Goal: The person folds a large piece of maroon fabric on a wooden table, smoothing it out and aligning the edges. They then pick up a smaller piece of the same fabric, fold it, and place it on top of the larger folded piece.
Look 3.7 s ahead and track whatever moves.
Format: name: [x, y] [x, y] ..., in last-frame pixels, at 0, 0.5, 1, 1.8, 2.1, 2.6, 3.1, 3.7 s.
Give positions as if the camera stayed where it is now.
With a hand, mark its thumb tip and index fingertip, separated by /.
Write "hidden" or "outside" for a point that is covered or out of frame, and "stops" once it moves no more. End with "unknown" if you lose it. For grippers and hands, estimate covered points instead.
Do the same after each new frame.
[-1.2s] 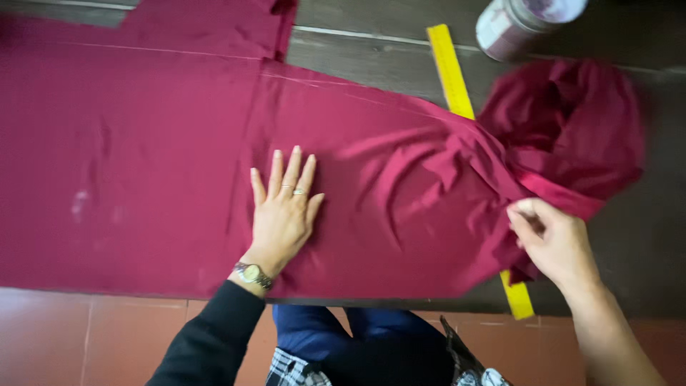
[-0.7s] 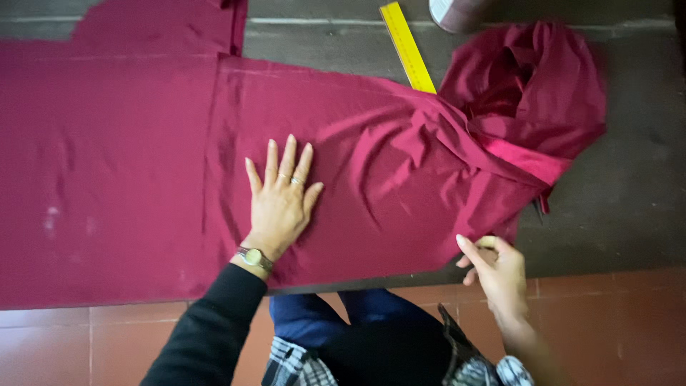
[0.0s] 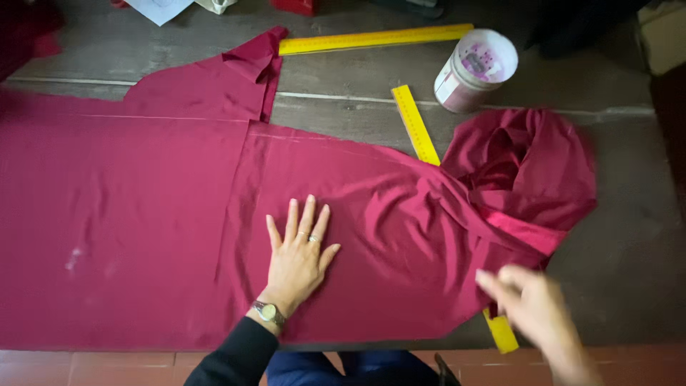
large maroon fabric: [292, 214] [293, 228] [289, 221] [261, 228] [257, 242] [268, 238] [268, 238] [263, 251]
left hand: [338, 247]/[327, 208] [403, 315]/[412, 273] [370, 268]/[359, 227] [210, 339]/[218, 325] [214, 379]/[222, 356] [270, 318]/[248, 282] [326, 363]/[333, 345] [354, 349]/[355, 341]
right hand: [481, 279]/[508, 307] [422, 159]/[415, 155] [388, 148]/[384, 139] [380, 213]/[374, 206] [381, 219]/[375, 212] [381, 308]/[361, 282] [439, 365]/[425, 334] [330, 176]/[323, 160]

